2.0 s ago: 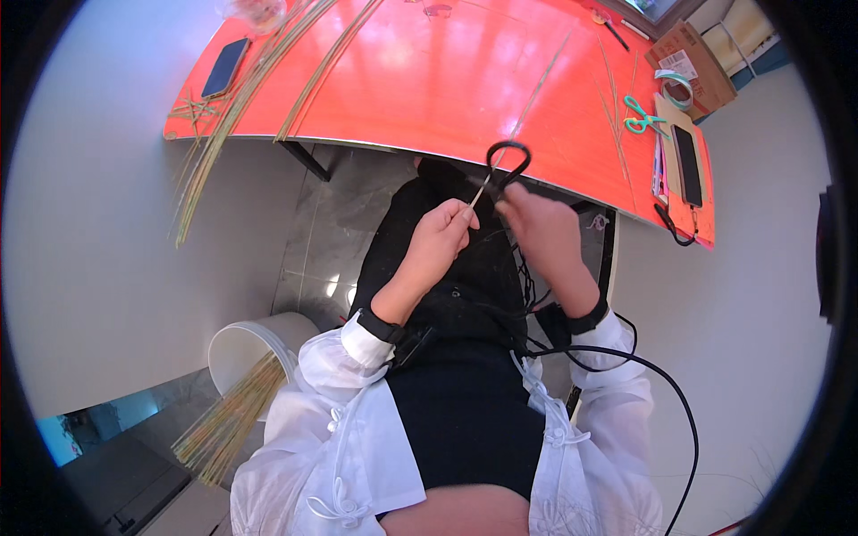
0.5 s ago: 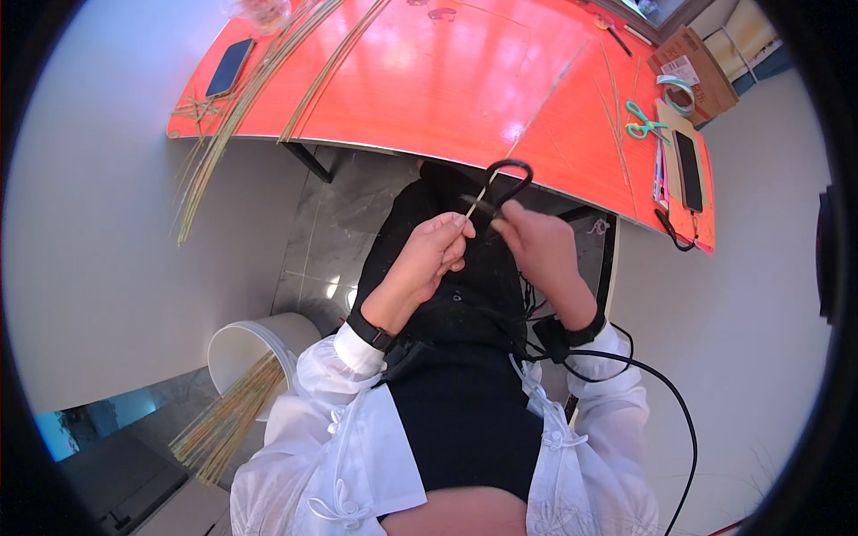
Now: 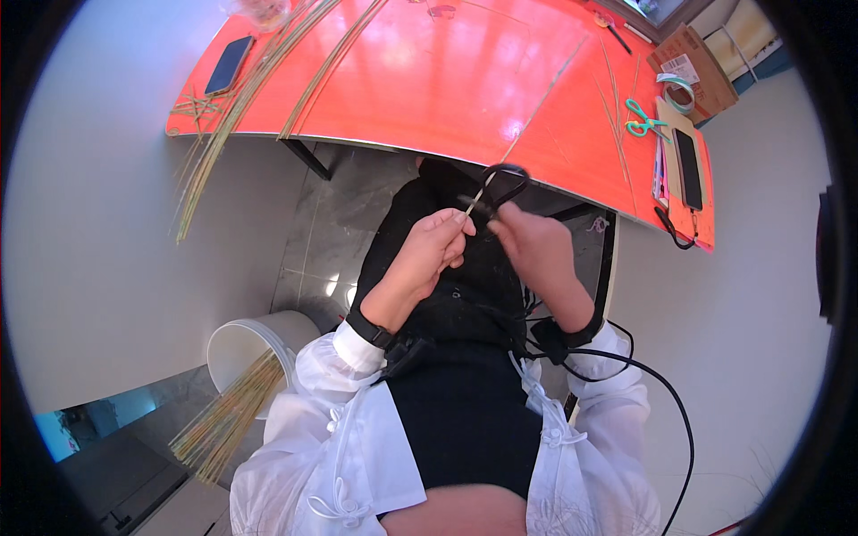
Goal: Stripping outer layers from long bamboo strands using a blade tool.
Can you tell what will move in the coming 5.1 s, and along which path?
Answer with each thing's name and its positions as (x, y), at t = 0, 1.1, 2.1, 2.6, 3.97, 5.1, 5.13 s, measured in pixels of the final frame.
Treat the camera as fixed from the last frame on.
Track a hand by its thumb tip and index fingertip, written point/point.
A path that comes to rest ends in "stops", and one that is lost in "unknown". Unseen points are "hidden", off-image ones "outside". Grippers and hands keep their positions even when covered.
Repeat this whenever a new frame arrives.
black-handled metal scissors: (492, 205) (523, 183) (536, 167) (542, 140) (514, 203) (501, 212) (501, 212)
long thin bamboo strand: (519, 137) (520, 142) (546, 139) (551, 143) (519, 135) (524, 140) (524, 140)
left hand: (461, 212)/(468, 231) (462, 222)/(472, 235) (481, 228)/(484, 244) (451, 265)/(453, 280) (458, 229)/(462, 246) (470, 224)/(475, 241) (470, 224)/(476, 241)
right hand: (498, 220)/(512, 214) (514, 210)/(529, 207) (533, 172)/(517, 177) (535, 148)/(520, 152) (508, 215)/(515, 215) (504, 225)/(520, 224) (499, 231)/(515, 229)

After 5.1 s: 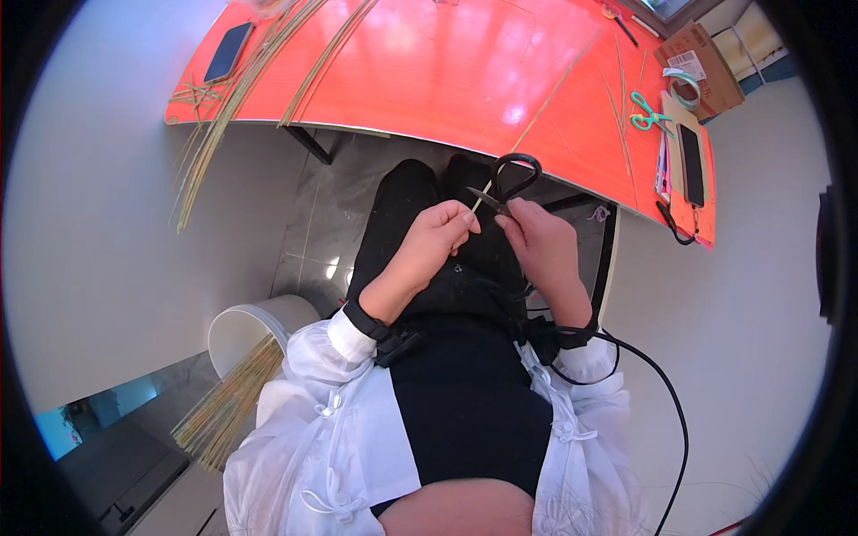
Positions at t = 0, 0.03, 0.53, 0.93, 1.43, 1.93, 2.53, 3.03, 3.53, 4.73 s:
black-handled metal scissors: (503, 201) (503, 202) (519, 191) (531, 206) (526, 199) (517, 193) (512, 188) (516, 186) (511, 191) (497, 188)
left hand: (472, 213)/(477, 229) (472, 213)/(477, 229) (475, 212)/(481, 228) (479, 214)/(484, 231) (479, 218)/(485, 233) (474, 214)/(480, 229) (472, 210)/(479, 222) (471, 211)/(475, 222) (473, 209)/(474, 218) (467, 204)/(458, 207)
right hand: (505, 214)/(521, 214) (501, 220)/(517, 219) (514, 205)/(528, 206) (525, 220)/(538, 220) (519, 213)/(531, 208) (512, 208)/(527, 207) (508, 204)/(521, 199) (512, 198)/(524, 196) (508, 205)/(522, 202) (495, 208)/(514, 207)

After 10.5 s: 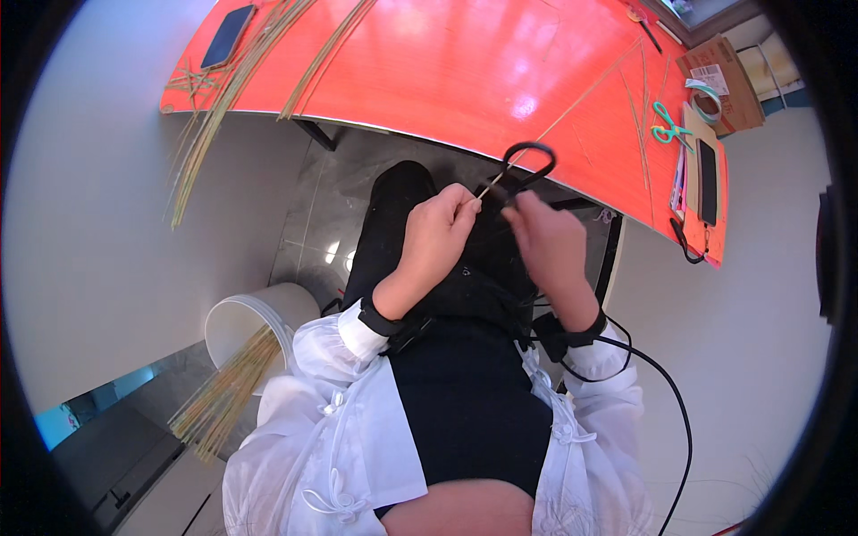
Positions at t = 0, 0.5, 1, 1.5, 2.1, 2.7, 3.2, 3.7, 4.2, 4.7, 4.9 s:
black-handled metal scissors: (509, 192) (521, 182) (521, 182) (505, 193) (506, 192) (528, 179) (513, 188) (503, 201) (510, 192) (525, 180) (519, 183)

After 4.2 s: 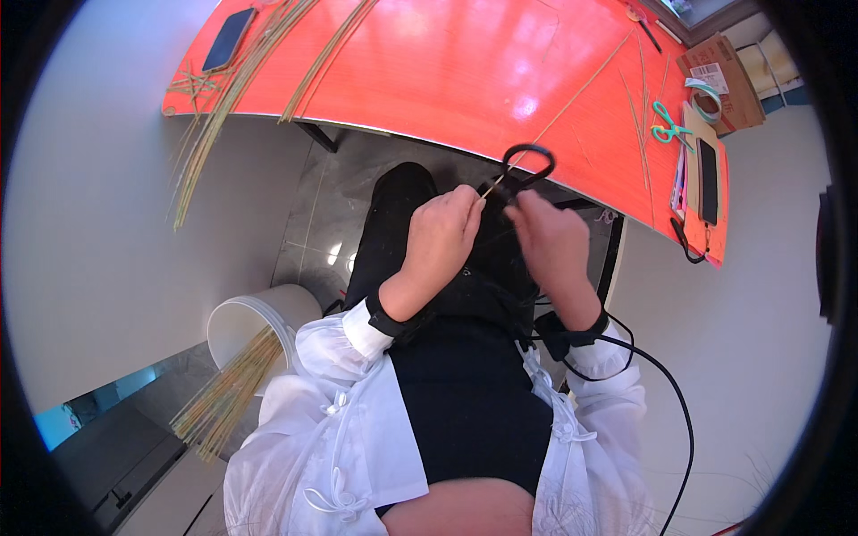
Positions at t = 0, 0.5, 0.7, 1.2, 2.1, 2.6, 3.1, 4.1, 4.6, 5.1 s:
black-handled metal scissors: (509, 193) (525, 181) (519, 184) (501, 200) (508, 188) (513, 183) (499, 198) (514, 182) (512, 189) (506, 194)
long thin bamboo strand: (551, 123) (551, 122) (551, 121) (552, 120) (548, 117) (552, 114) (554, 114) (533, 113) stops

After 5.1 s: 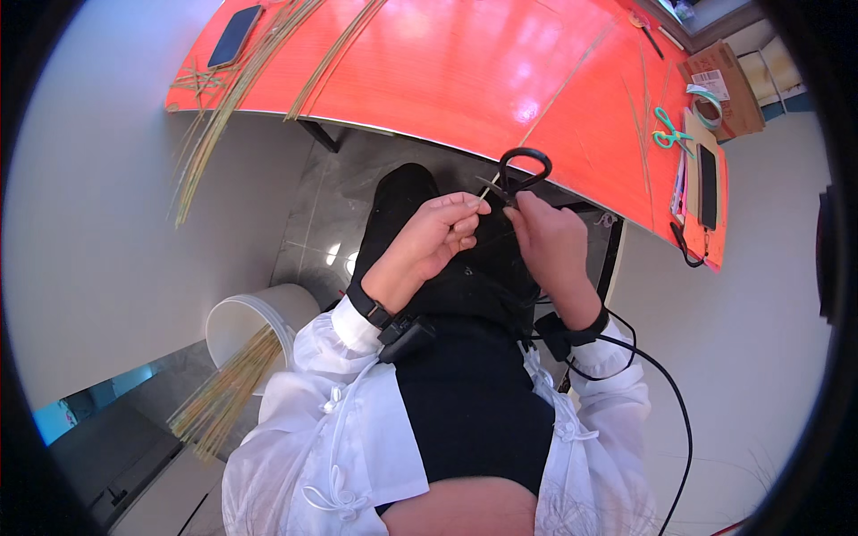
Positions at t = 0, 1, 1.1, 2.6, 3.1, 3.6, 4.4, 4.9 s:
black-handled metal scissors: (509, 196) (511, 191) (506, 198) (513, 181) (503, 194) (516, 179) (512, 190) (502, 200)
long thin bamboo strand: (539, 119) (535, 117) (532, 117) (534, 115) (544, 113) (546, 114) (518, 116) (518, 116)

